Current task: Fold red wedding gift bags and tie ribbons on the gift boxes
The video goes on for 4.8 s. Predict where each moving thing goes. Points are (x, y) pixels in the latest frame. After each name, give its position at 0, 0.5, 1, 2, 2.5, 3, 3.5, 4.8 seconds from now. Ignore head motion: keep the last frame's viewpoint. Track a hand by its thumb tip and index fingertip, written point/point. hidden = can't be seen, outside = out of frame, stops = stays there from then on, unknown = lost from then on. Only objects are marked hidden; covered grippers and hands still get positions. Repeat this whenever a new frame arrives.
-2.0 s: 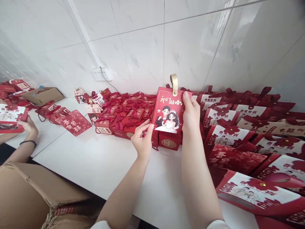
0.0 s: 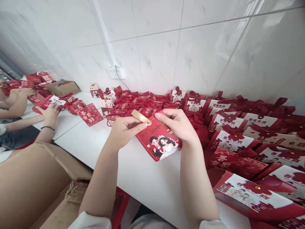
red gift box with cartoon couple and gold strap: (159, 139) (154, 146) (160, 140) (162, 139) (166, 125) (166, 102) (162, 109) (153, 107)
left hand: (148, 124)/(149, 123) (145, 127)/(145, 129) (147, 118)/(145, 125) (152, 132)/(151, 124) (157, 155)/(158, 139) (165, 116)/(151, 108) (162, 122)/(148, 112) (141, 111)/(141, 107)
right hand: (156, 114)/(159, 123) (149, 121)/(156, 131) (156, 121)/(159, 129) (157, 121)/(165, 130) (184, 103)/(179, 110) (194, 95)/(188, 94) (176, 102)/(172, 99) (163, 102)/(162, 99)

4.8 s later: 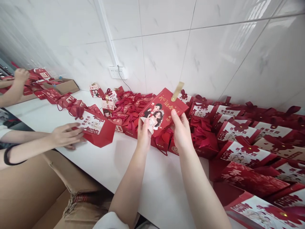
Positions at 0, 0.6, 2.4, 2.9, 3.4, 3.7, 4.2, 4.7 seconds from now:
red gift box with cartoon couple and gold strap: (161, 113) (184, 117) (183, 120) (183, 128) stops
red gift bag with white label, flower clasp and window: (97, 128) (111, 139) hidden hidden (174, 107) (183, 96) (184, 92) (192, 79)
left hand: (148, 117)/(147, 112) (107, 132)/(101, 134) unknown
right hand: (175, 110)/(172, 106) (206, 107)/(204, 108) (195, 111)/(198, 109) (196, 119)/(196, 103) (186, 112)/(179, 99) (203, 101)/(183, 99) (191, 107)/(187, 93) (198, 103)/(193, 91)

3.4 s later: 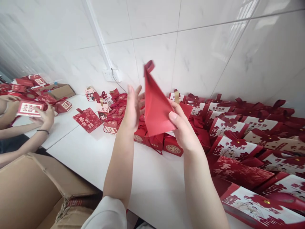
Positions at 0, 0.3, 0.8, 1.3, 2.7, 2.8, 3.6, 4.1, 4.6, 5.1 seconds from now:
red gift bag with white label, flower clasp and window: (158, 107) (166, 96) (168, 92) (171, 79) (172, 77) (169, 75) (167, 84) (171, 85) (178, 91) (179, 87)
left hand: (130, 90)/(148, 84) (164, 107)/(162, 91) (169, 107)/(162, 87) (173, 110)/(164, 83) (155, 104)/(150, 90) (156, 101)/(154, 91) (150, 96)/(156, 92) (150, 97)/(156, 94) (176, 114)/(167, 87) (171, 114)/(163, 93)
right hand: (170, 111)/(166, 99) (185, 100)/(170, 98) (177, 106)/(173, 92) (181, 102)/(176, 90) (193, 100)/(186, 87) (194, 101)/(183, 87) (191, 99)/(179, 93) (184, 100)/(177, 97) (203, 97)/(186, 97) (202, 97)/(188, 97)

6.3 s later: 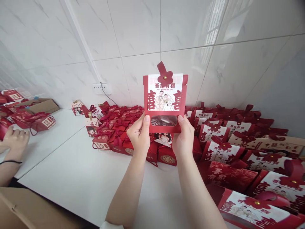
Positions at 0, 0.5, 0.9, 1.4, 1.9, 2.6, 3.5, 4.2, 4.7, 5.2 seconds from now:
red gift bag with white label, flower clasp and window: (165, 104) (166, 123) (149, 137) (162, 183) (192, 177) (204, 204) (189, 178) (192, 178) (191, 178) (191, 181)
left hand: (148, 117)/(154, 121) (147, 117)/(149, 122) (140, 128)/(137, 121) (157, 168)/(151, 169) (187, 173)/(183, 161) (190, 181)/(204, 169) (192, 172)/(190, 167) (191, 169)/(190, 168) (191, 169)/(191, 168) (188, 169)/(189, 169)
right hand: (180, 117)/(173, 106) (184, 128)/(184, 128) (188, 134)/(185, 133) (175, 149)/(171, 142) (196, 157)/(190, 154) (225, 186)/(220, 201) (198, 172)/(194, 172) (197, 165)/(202, 173) (198, 169)/(199, 173) (198, 170)/(196, 175)

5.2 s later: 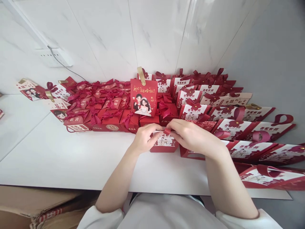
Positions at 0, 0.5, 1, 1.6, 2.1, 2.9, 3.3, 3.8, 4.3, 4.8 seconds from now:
red gift bag with white label, flower clasp and window: (164, 141) (164, 141) (164, 141) (164, 135) (165, 137) (164, 143) (164, 142) (166, 141) (171, 132) (166, 130)
left hand: (162, 133)/(164, 132) (162, 134)/(164, 130) (166, 133)/(165, 133) (170, 131)/(164, 130) (170, 131)/(165, 126) (161, 125)/(160, 134) (169, 130)/(163, 133) (163, 131)/(162, 126) (156, 140)/(162, 120) (155, 133)/(158, 125)
right hand: (170, 131)/(169, 135) (171, 132)/(170, 133) (173, 130)/(170, 136) (168, 118)/(168, 125) (169, 117)/(169, 122) (169, 119)/(168, 122) (168, 121)/(168, 124) (169, 118)/(170, 123) (189, 89)/(186, 96) (177, 90)/(176, 99)

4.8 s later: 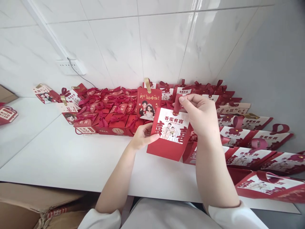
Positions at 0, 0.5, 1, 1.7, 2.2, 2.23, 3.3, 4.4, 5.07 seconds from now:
red gift bag with white label, flower clasp and window: (170, 134) (149, 115) (154, 114) (158, 117) (155, 114) (153, 113) (149, 110) (157, 106) (156, 114)
left hand: (159, 136)/(162, 129) (138, 116)/(143, 114) (143, 120)/(146, 115) (145, 123)/(155, 119) (140, 124)/(149, 116) (139, 124)/(147, 116) (137, 119)/(148, 114) (145, 120)/(155, 115) (146, 121)/(149, 115)
right hand: (180, 98)/(179, 105) (163, 119)/(163, 111) (168, 125)/(162, 117) (177, 122)/(165, 120) (174, 124)/(168, 121) (173, 124)/(168, 121) (168, 131)/(165, 123) (161, 143)/(172, 130) (169, 130)/(164, 119)

